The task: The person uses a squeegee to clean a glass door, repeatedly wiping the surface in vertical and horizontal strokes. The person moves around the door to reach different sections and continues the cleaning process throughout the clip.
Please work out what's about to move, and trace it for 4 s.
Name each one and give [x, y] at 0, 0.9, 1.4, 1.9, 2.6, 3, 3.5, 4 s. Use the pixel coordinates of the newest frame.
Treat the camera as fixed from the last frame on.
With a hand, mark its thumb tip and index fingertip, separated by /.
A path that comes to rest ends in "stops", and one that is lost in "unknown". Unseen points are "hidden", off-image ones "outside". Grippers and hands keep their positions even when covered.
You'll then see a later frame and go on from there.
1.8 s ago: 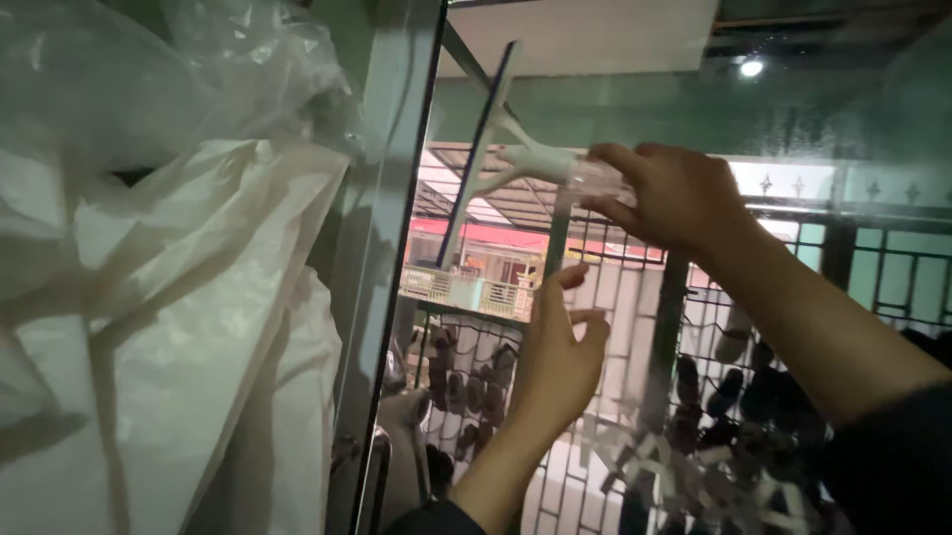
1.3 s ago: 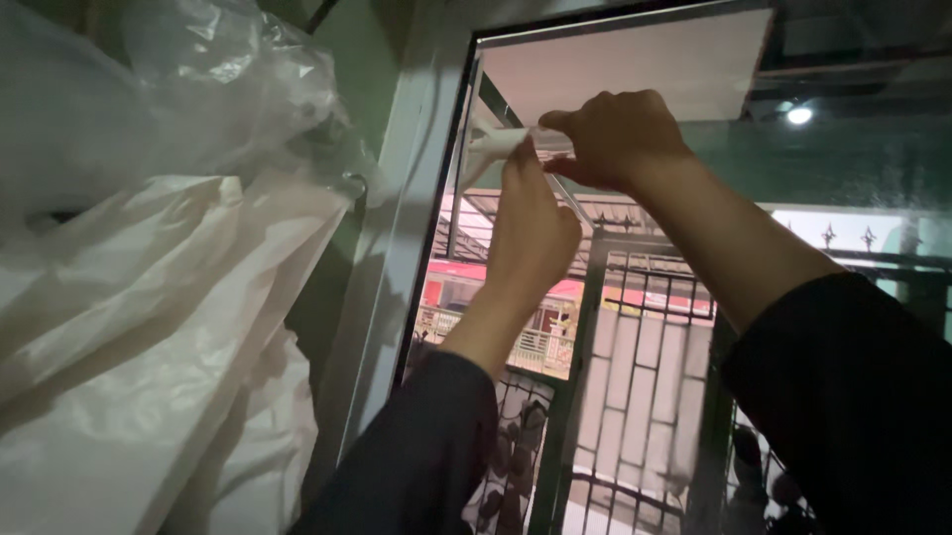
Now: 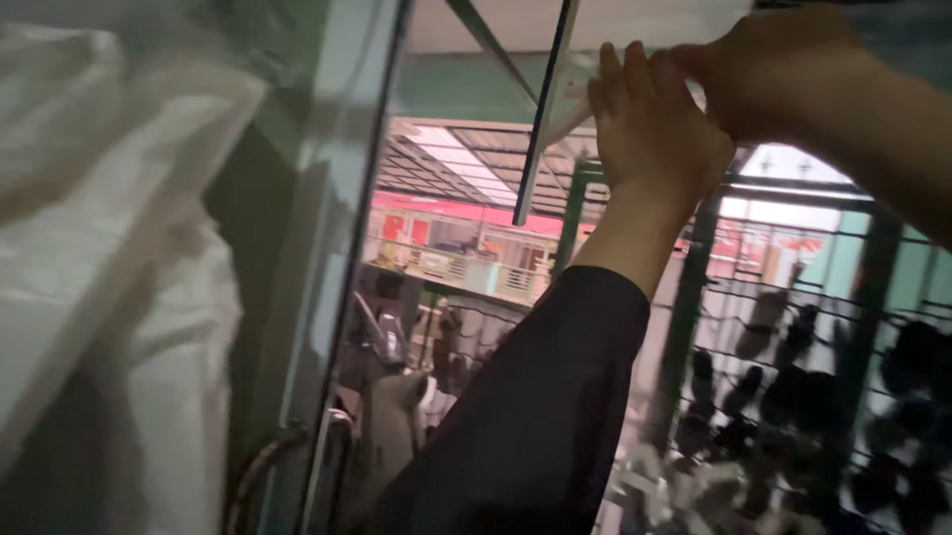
white squeegee with blue blade: [580, 98] outside outside outside outside hidden outside outside
left hand: [726, 104]/[657, 50] outside outside outside outside unknown
right hand: [708, 124]/[676, 58] outside outside outside outside unknown

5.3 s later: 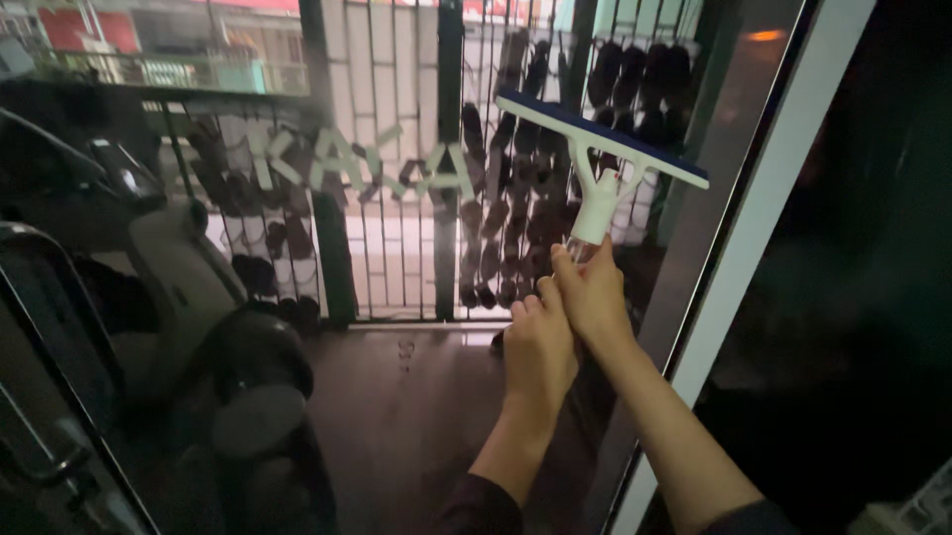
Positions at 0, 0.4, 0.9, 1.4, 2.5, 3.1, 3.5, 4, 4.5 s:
white squeegee with blue blade: [601, 187] [568, 339] [551, 399] [669, 83] outside outside outside outside [86, 73]
left hand: [557, 332]/[544, 285] [546, 459]/[531, 417] [564, 521]/[528, 458] [721, 299]/[644, 202] outside outside outside [104, 134]/[29, 100] [90, 239]/[49, 226]
right hand: [557, 250]/[582, 243] [534, 388]/[552, 380] [530, 452]/[548, 439] [653, 171]/[661, 163] outside outside outside [86, 19]/[186, 46] [22, 147]/[123, 142]

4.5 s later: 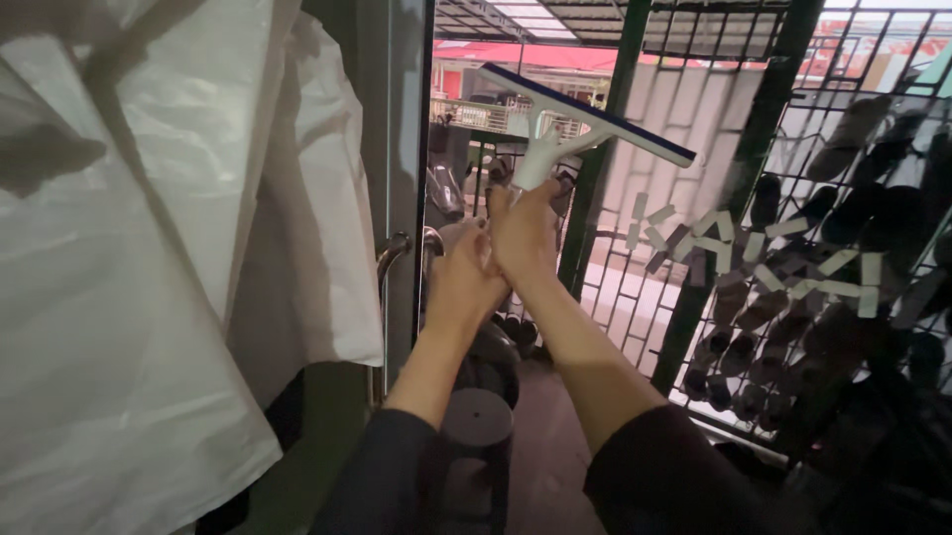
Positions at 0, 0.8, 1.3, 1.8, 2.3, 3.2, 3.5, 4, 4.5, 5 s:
white squeegee with blue blade: [550, 146] [491, 269] [466, 384] [468, 365] [423, 187] [506, 196] [583, 214] [856, 272] outside outside
left hand: [510, 257]/[486, 241] [485, 362]/[467, 353] [462, 452]/[455, 440] [516, 468]/[499, 428] [467, 234]/[494, 217] [530, 208]/[561, 202] [623, 225]/[654, 219] [935, 297]/outside outside outside
right hand: [498, 189]/[542, 192] [459, 312]/[489, 307] [445, 418]/[468, 412] [462, 416]/[479, 385] [442, 224]/[457, 190] [540, 222]/[557, 215] [618, 253]/[651, 236] [939, 338]/outside outside outside

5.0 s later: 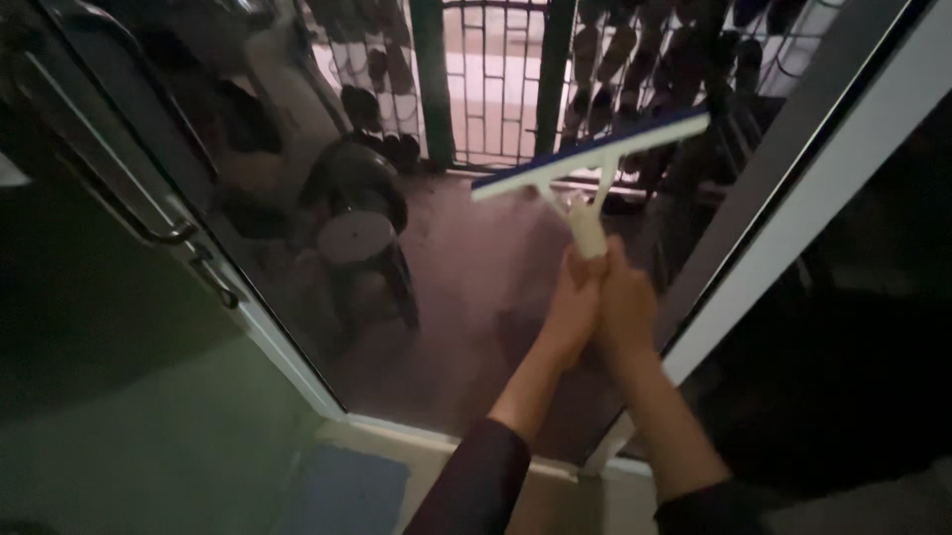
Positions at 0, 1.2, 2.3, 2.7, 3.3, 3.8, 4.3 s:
white squeegee with blue blade: [583, 205] outside outside [627, 71] [557, 208] outside outside
left hand: [600, 258]/[590, 244] outside outside [527, 170]/[525, 144] [496, 301]/[492, 263] outside outside
right hand: [589, 258]/[607, 252] outside outside [556, 111]/[555, 115] [514, 244]/[509, 257] outside outside

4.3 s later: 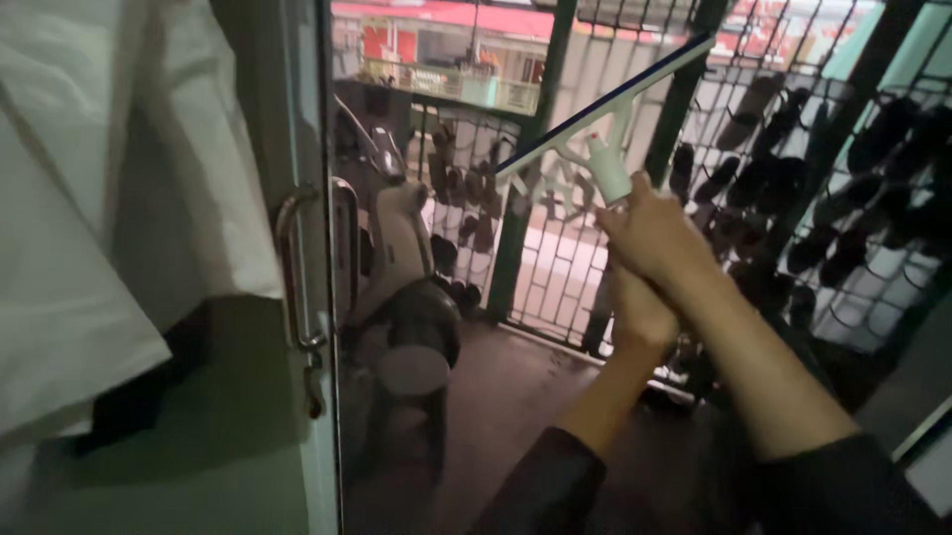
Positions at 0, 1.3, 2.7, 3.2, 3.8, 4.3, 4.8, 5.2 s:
white squeegee with blue blade: [601, 149] [611, 341] [772, 334] [704, 464] outside [820, 324] [746, 429] outside
left hand: [649, 244]/[653, 231] [621, 455]/[595, 411] [727, 451]/[703, 391] outside/[657, 494] outside [843, 476]/[780, 400] [752, 530]/[717, 479] outside
right hand: [598, 214]/[629, 191] [582, 388]/[605, 374] [715, 380]/[730, 370] [658, 493]/[666, 499] outside [770, 389]/[774, 399] [703, 472]/[706, 483] outside

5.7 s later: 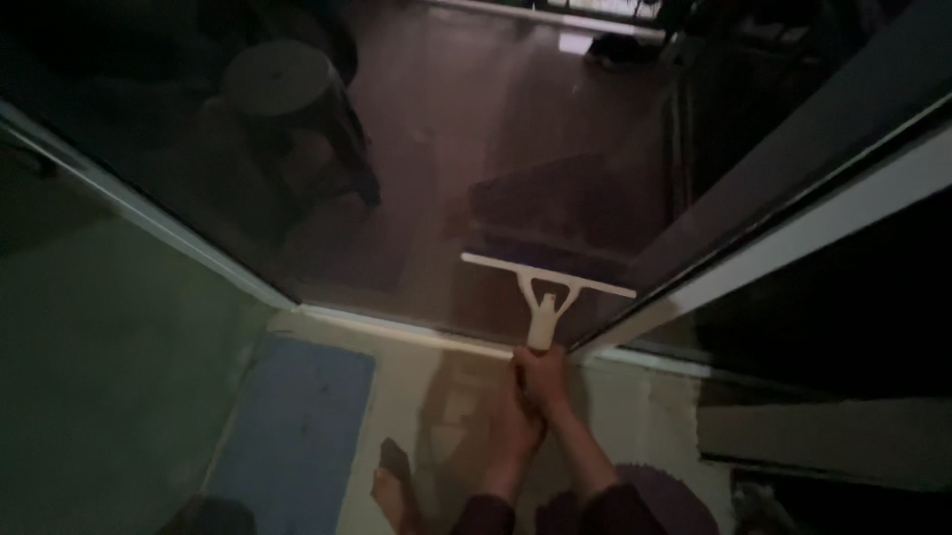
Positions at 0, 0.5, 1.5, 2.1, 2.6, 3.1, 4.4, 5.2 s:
white squeegee with blue blade: [546, 309] [423, 28] [478, 313] outside [240, 87] [319, 263] [165, 180] [335, 290]
left hand: [542, 398]/[519, 355] [431, 217]/[387, 158] [469, 378]/[451, 350] [217, 191]/[134, 105] [214, 201]/[170, 137] [301, 323]/[291, 302] [156, 254]/[153, 227] [327, 360]/[319, 344]
right hand: [518, 353]/[526, 364] [378, 129]/[395, 143] [450, 346]/[452, 356] [164, 107]/[192, 122] [209, 140]/[232, 151] [298, 296]/[304, 306] [152, 223]/[170, 231] [323, 329]/[334, 341]

